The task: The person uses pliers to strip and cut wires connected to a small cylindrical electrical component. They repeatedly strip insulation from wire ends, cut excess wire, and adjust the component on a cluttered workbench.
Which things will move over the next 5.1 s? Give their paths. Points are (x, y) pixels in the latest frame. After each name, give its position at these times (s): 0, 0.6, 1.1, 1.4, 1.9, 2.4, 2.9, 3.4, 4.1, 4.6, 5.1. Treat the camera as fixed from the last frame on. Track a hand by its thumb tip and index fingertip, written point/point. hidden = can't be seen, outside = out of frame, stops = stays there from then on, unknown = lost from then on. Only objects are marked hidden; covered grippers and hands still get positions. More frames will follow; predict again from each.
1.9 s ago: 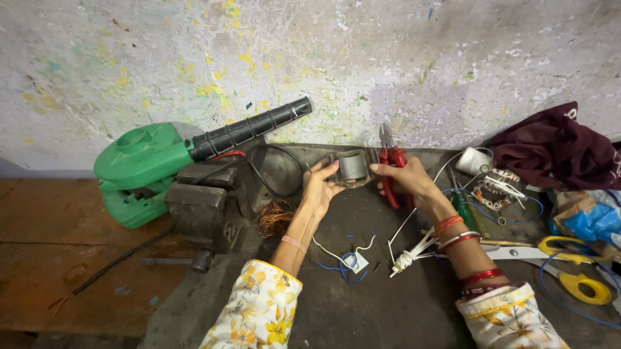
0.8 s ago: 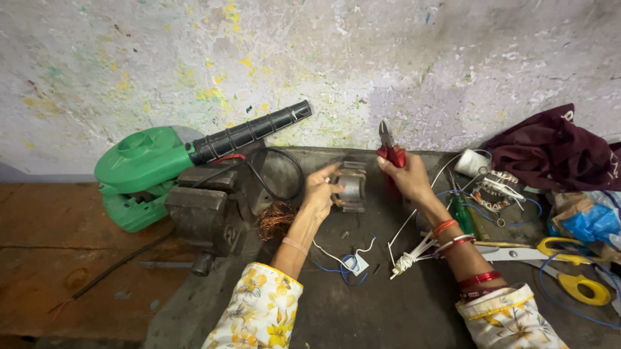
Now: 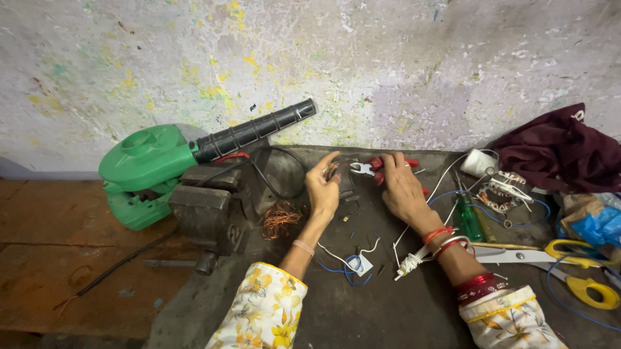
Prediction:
small cylindrical metal motor stator with copper windings: (341, 180) (344, 182) (346, 183) (346, 184) (352, 181) (357, 188) (364, 181) (361, 183) (313, 157) (315, 154) (325, 161)
red-handled cutting pliers: (381, 169) (375, 170) (371, 177) (371, 178) (374, 176) (381, 181) (388, 168) (378, 173) (389, 171) (392, 196) (392, 196)
left hand: (340, 177)/(339, 155) (343, 177)/(344, 154) (349, 180)/(346, 155) (353, 185)/(348, 147) (362, 187)/(348, 151) (360, 197)/(363, 163) (339, 161)/(355, 163) (346, 168)/(355, 164) (329, 158)/(313, 144) (336, 160)/(304, 138) (344, 164)/(323, 145)
right hand: (391, 187)/(382, 157) (382, 186)/(379, 162) (380, 188)/(372, 175) (377, 185)/(369, 175) (378, 186)/(372, 169) (387, 198)/(370, 173) (387, 188)/(383, 161) (380, 179)/(371, 164) (393, 174)/(385, 165) (384, 191)/(382, 162) (353, 190)/(359, 186)

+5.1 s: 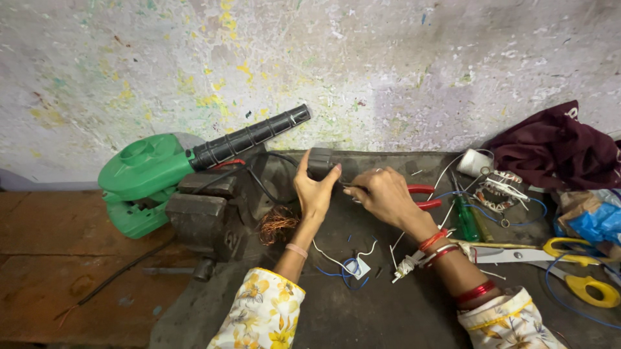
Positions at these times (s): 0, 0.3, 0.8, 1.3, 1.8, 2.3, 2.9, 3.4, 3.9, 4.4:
small cylindrical metal motor stator with copper windings: (320, 164) (310, 161) (308, 167) (312, 173) (318, 172) (318, 175) (322, 184) (327, 186) stops
red-handled cutting pliers: (390, 197) (390, 197) (390, 197) (384, 196) (394, 167) (387, 162) (367, 171) (363, 173) (375, 180) (375, 180)
long curved white wire: (440, 177) (440, 177) (440, 177) (440, 177) (440, 177) (440, 177) (440, 177) (440, 177) (440, 177) (439, 164)
left hand: (339, 166)/(318, 149) (326, 162)/(306, 149) (322, 160)/(305, 157) (317, 156)/(300, 162) (328, 181)/(310, 155) (335, 171)/(320, 168) (329, 173)/(321, 171) (333, 176)/(327, 172) stops
right hand: (348, 193)/(354, 188) (355, 181)/(360, 176) (359, 183)/(367, 151) (400, 215)/(400, 192) (398, 183)/(403, 175) (387, 174)/(394, 166) (369, 187)/(369, 157) (367, 189)/(365, 158) (408, 176)/(412, 175) (441, 178)/(443, 178)

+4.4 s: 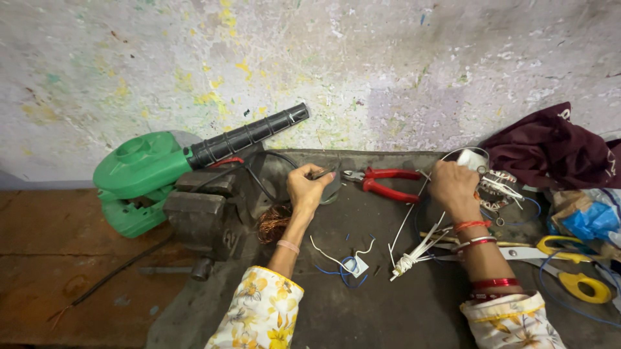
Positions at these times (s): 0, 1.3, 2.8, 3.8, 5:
small cylindrical metal motor stator with copper windings: (327, 185) (325, 183) (330, 185) (329, 185) (342, 182)
red-handled cutting pliers: (375, 179) (375, 179) (385, 179) (372, 169) (384, 172)
knotted bundle of white cord: (406, 262) (377, 223) (405, 249) stops
long curved white wire: (438, 164) (425, 117) (429, 131) stops
left hand: (332, 174)/(325, 174) (332, 173)/(324, 172) (337, 178)/(328, 172) (339, 177)/(331, 173) (346, 183)/(344, 172)
right hand: (439, 177)/(441, 178) (406, 128)/(403, 125) (408, 190)/(409, 174) (377, 187)/(376, 156) (387, 191)/(386, 184)

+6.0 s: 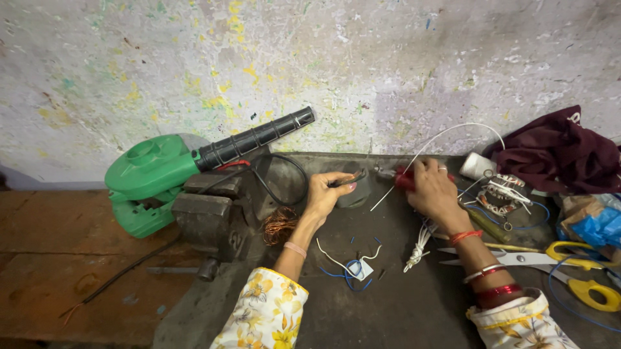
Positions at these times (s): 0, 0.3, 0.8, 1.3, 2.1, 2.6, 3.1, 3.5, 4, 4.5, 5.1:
small cylindrical metal motor stator with copper windings: (352, 188) (354, 189) (356, 192) (365, 197) (369, 216) (368, 215) (370, 215) (362, 197) (360, 192) (364, 190) (368, 190)
left hand: (354, 187)/(353, 176) (356, 191)/(355, 180) (358, 200)/(361, 185) (364, 208)/(368, 200) (364, 205)/(354, 189) (362, 192)/(349, 191) (368, 211)/(354, 202) (358, 192)/(349, 184) (355, 187)/(351, 176) (366, 189)/(351, 168) (362, 195)/(356, 174)
right hand: (409, 192)/(417, 160) (390, 172)/(391, 159) (374, 183)/(369, 175) (380, 180)/(380, 179) (375, 189)/(373, 194) (373, 198)/(374, 194) (373, 187)/(378, 186) (374, 177)/(373, 173) (370, 188)/(368, 170) (383, 173)/(388, 173) (390, 169)/(397, 176)

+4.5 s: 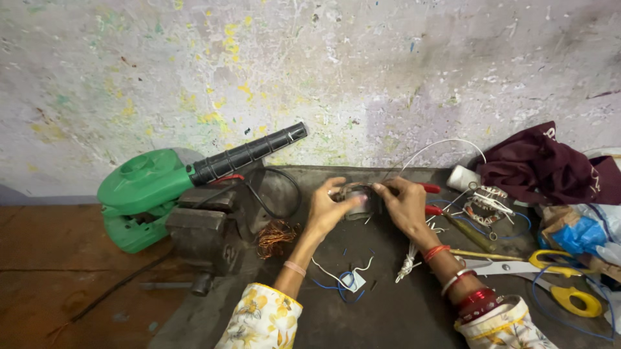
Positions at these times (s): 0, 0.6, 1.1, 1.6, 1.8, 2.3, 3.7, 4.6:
red-handled cutting pliers: (400, 193) (400, 193) (400, 193) (400, 193) (400, 193) (400, 193) (398, 192) (402, 164)
left hand: (360, 201)/(345, 181) (356, 206)/(350, 186) (352, 204)/(355, 186) (354, 208)/(356, 190) (352, 207)/(354, 190) (366, 211)/(358, 193) (365, 208)/(365, 199) (358, 201)/(361, 195)
right hand: (376, 185)/(381, 185) (383, 181)/(390, 189) (402, 169)/(395, 178) (402, 165)/(394, 171) (394, 176)/(384, 172) (379, 185)/(376, 181) (404, 211)/(398, 186) (405, 170)/(411, 170)

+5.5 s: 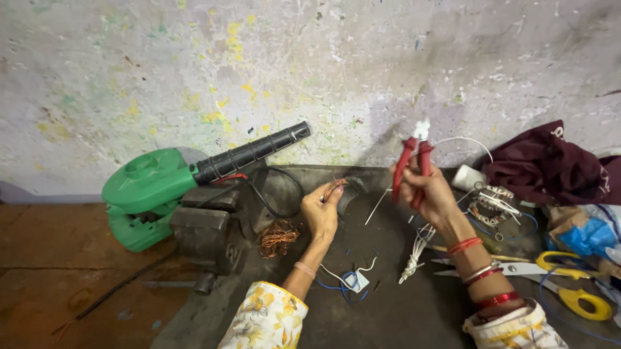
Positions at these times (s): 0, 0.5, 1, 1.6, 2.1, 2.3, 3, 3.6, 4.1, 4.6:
small cylindrical metal motor stator with copper windings: (343, 194) (340, 196) (339, 194) (347, 202) (343, 205) stops
red-handled cutting pliers: (415, 155) (370, 182) (375, 180) (379, 187) (376, 192) stops
left hand: (341, 189)/(340, 180) (341, 191)/(335, 183) (340, 190)/(333, 180) (354, 197)/(346, 190) (342, 206)/(346, 196) (343, 206)/(348, 196) (343, 206)/(347, 198) (335, 218)/(333, 198) (335, 197)/(322, 185) (329, 193)/(322, 178)
right hand: (403, 174)/(404, 168) (390, 203)/(377, 187) (391, 201)/(386, 189) (406, 206)/(393, 194) (403, 212)/(380, 194) (399, 206)/(383, 188) (396, 206)/(381, 186) (390, 211)/(380, 192) (386, 215)/(379, 190) (384, 215)/(376, 197)

